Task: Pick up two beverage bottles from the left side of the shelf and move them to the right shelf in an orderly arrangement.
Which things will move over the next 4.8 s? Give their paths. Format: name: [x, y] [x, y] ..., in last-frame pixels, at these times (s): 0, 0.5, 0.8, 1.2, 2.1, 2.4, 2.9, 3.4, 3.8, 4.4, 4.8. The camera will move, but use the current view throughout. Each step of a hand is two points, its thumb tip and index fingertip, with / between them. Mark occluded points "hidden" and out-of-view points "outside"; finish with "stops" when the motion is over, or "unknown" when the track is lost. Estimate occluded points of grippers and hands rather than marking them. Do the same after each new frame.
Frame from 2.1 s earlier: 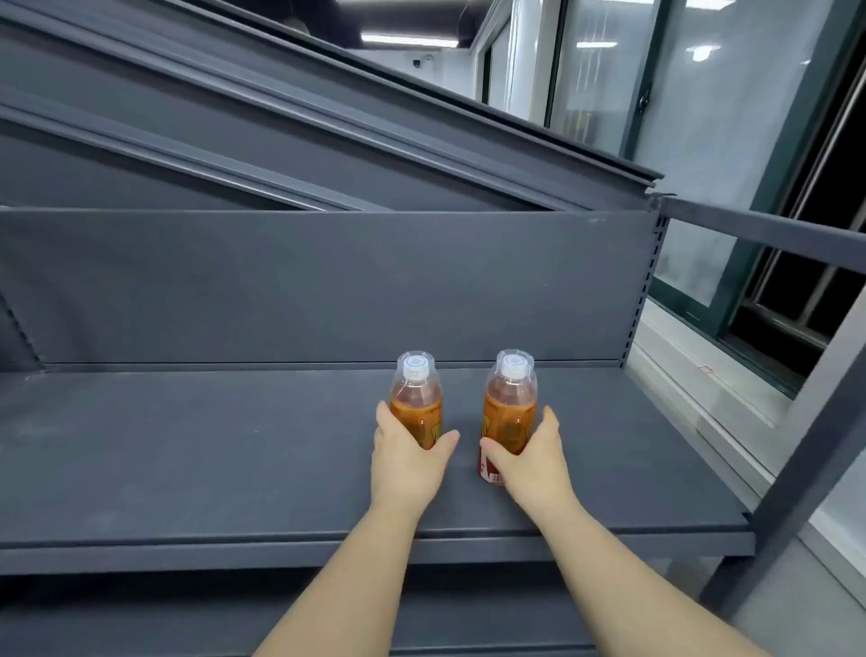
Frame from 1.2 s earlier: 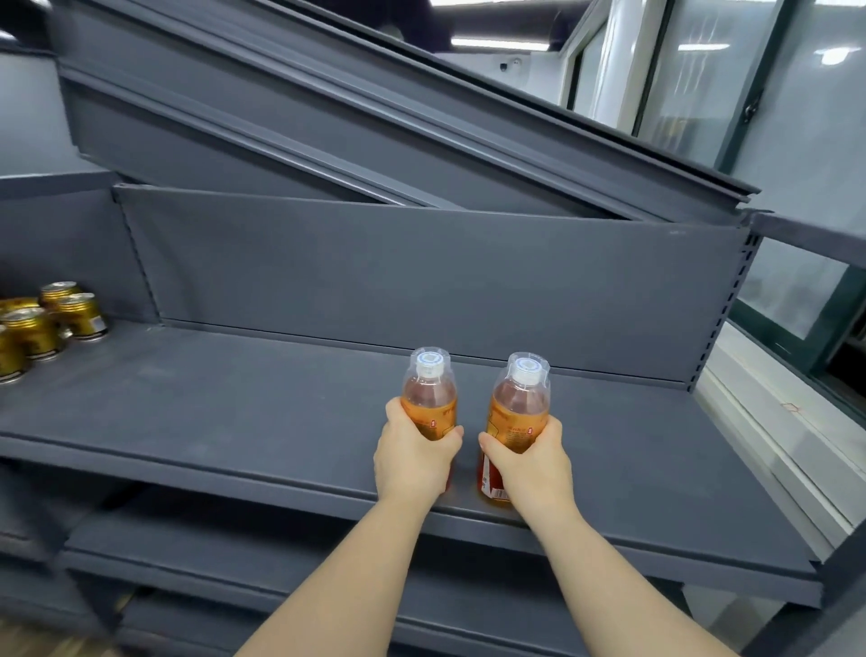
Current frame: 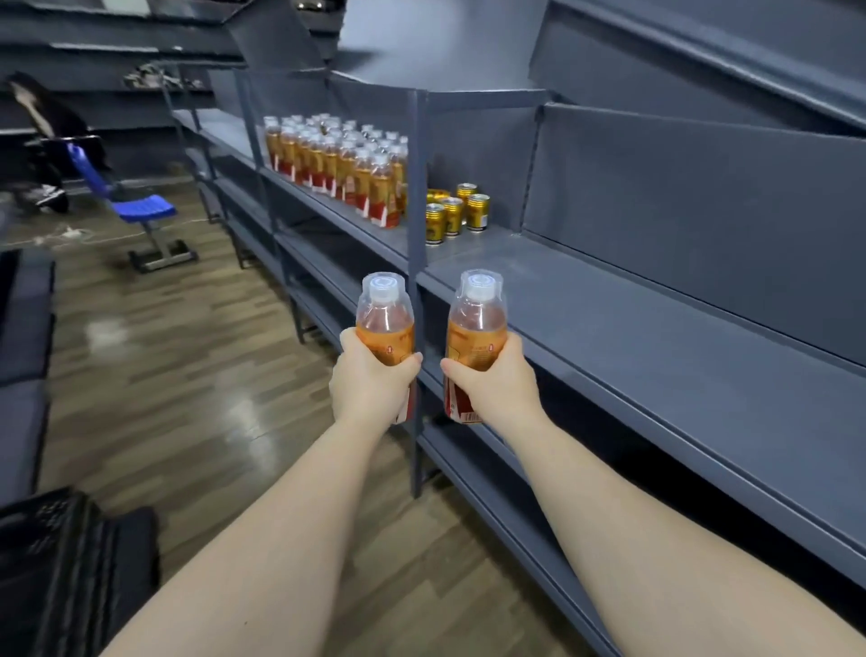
orange drink bottle with clear cap: [386, 341] [261, 333] [227, 333] [219, 295] [163, 240] [151, 230] [158, 206] [150, 198] [133, 190] [140, 179] [155, 172]
orange drink bottle with blue sticker: [475, 344] [346, 326] [306, 320] [290, 286] [221, 236] [211, 225] [206, 206] [194, 199] [179, 191] [181, 182] [196, 175]
left hand: [417, 348]/[370, 339] [292, 336]/[250, 333] [256, 334]/[216, 335] [246, 293]/[209, 296] [185, 240]/[155, 240] [172, 230]/[143, 230] [176, 206]/[149, 205] [166, 198]/[143, 197] [149, 189]/[127, 188] [155, 179]/[134, 177] [169, 173]/[150, 170]
right hand: [443, 357]/[485, 333] [316, 343]/[357, 319] [283, 337]/[316, 316] [268, 297]/[296, 282] [202, 243]/[228, 234] [191, 232]/[216, 224] [191, 212]/[210, 205] [179, 204]/[199, 198] [163, 194]/[185, 191] [167, 184]/[187, 181] [181, 177]/[200, 175]

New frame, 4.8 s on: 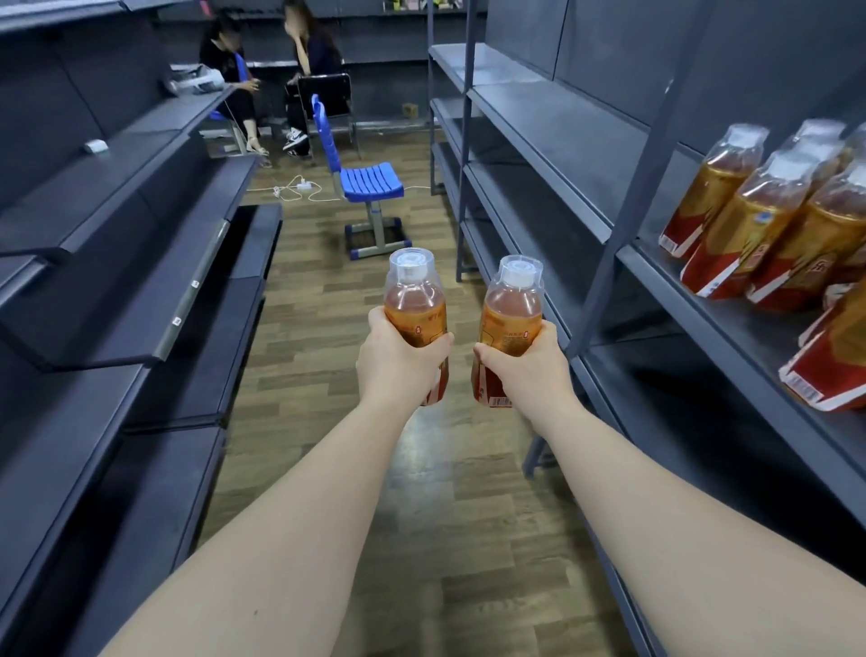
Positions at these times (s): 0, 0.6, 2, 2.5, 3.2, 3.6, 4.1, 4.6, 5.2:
orange drink bottle with clear cap: [415, 322] [540, 275] outside outside outside outside hidden hidden hidden
orange drink bottle with blue sticker: [511, 329] [617, 305] outside outside outside outside hidden hidden hidden
left hand: [448, 328]/[402, 314] [566, 290]/[533, 267] outside outside outside outside unknown
right hand: [475, 341]/[517, 318] [580, 307]/[629, 305] outside outside outside outside unknown

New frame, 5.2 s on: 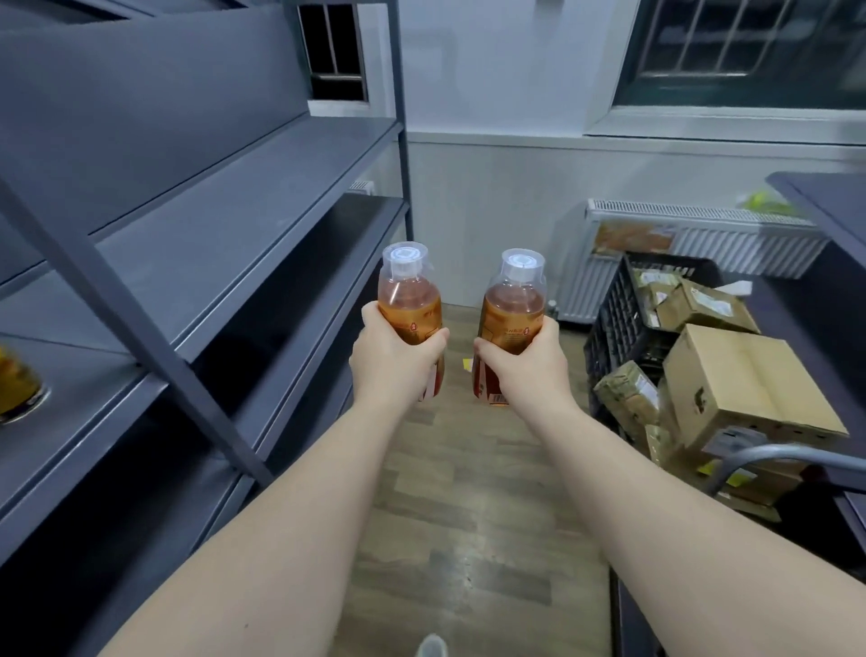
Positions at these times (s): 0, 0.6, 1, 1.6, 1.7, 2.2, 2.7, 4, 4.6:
orange drink bottle with clear cap: [410, 316] [434, 222] [465, 186] [461, 149] [458, 143] [446, 122] [444, 112] [323, 86] [292, 94]
orange drink bottle with blue sticker: [511, 324] [507, 233] [522, 194] [510, 156] [504, 150] [487, 126] [480, 114] [354, 86] [311, 92]
left hand: [447, 325]/[396, 307] [459, 229]/[423, 216] [485, 191]/[454, 181] [479, 151]/[452, 145] [475, 145]/[449, 139] [461, 123]/[437, 118] [458, 112]/[435, 108] [336, 84]/[317, 88] [303, 92]/[288, 96]
right hand: [476, 336]/[518, 316] [478, 241]/[512, 230] [501, 201]/[528, 192] [493, 161]/[513, 156] [487, 154]/[507, 148] [472, 129]/[489, 125] [468, 117]/[480, 114] [348, 90]/[352, 84] [308, 97]/[308, 90]

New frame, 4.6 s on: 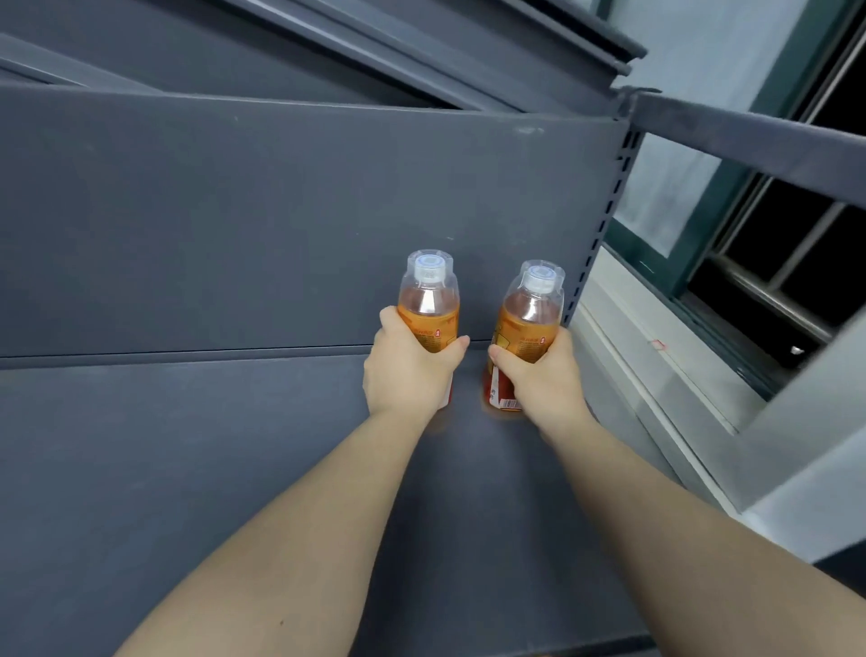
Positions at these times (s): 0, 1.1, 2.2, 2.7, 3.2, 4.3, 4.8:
orange drink bottle with clear cap: [429, 324] [437, 306] [448, 305] [448, 304] [450, 305] [430, 346] hidden
orange drink bottle with blue sticker: [525, 333] [521, 308] [517, 304] [518, 303] [520, 304] [507, 348] hidden
left hand: [467, 332]/[412, 322] [456, 333]/[409, 306] [452, 335]/[420, 304] [457, 345]/[421, 308] [458, 348]/[421, 310] [92, 546]/[29, 518] unknown
right hand: [492, 342]/[532, 322] [490, 334]/[537, 305] [496, 335]/[527, 305] [485, 341]/[522, 311] [482, 342]/[521, 312] [134, 550]/[150, 465] outside

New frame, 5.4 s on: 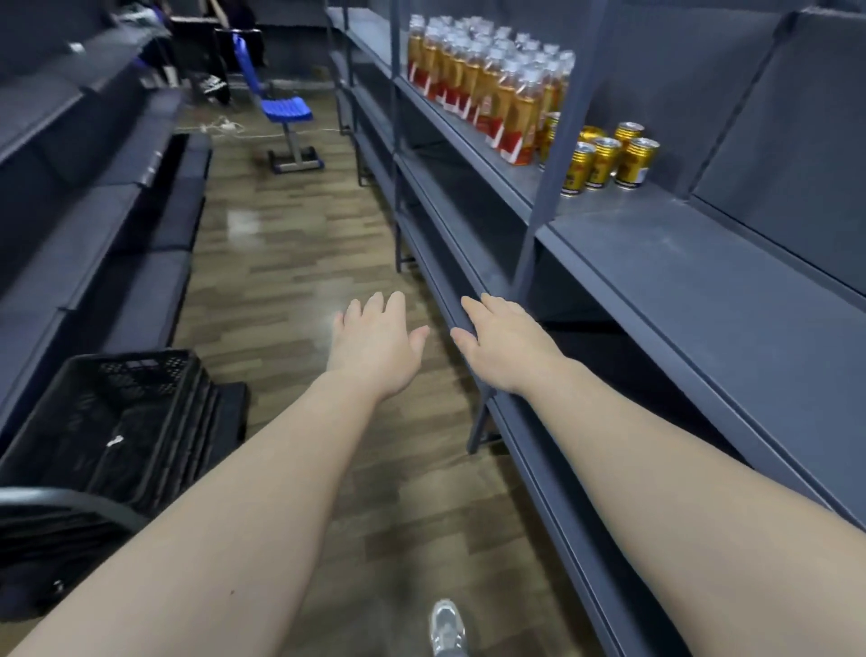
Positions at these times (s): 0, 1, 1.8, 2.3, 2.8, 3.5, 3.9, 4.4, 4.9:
left hand: [421, 325]/[395, 312] [327, 182]/[310, 180] [325, 140]/[314, 140] [373, 117]/[365, 115] [437, 117]/[439, 110] [484, 117]/[495, 106] [507, 111]/[509, 91] [513, 117]/[513, 103] [499, 119]/[511, 103]
right hand: [457, 327]/[469, 302] [351, 186]/[363, 183] [344, 141]/[355, 138] [390, 117]/[401, 115] [438, 109]/[456, 106] [477, 116]/[499, 114] [510, 124]/[541, 124] [515, 117]/[545, 121] [503, 115]/[532, 120]

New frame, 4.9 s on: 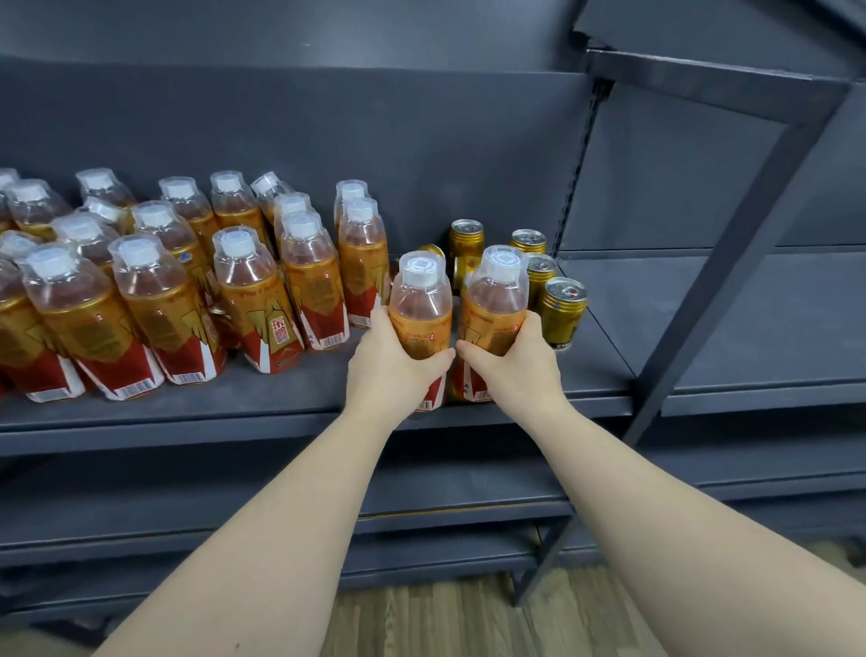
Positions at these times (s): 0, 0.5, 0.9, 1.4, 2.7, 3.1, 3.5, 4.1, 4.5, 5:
orange drink bottle with clear cap: [421, 328] [610, 371] [844, 413] outside outside outside outside outside outside outside
orange drink bottle with clear cap: [491, 322] [711, 393] outside outside outside outside outside outside outside outside
left hand: [453, 345]/[398, 306] [652, 401]/[591, 343] outside/[824, 389] outside outside outside outside outside outside outside
right hand: [460, 337]/[505, 309] [667, 403]/[716, 383] outside outside outside outside outside outside outside outside

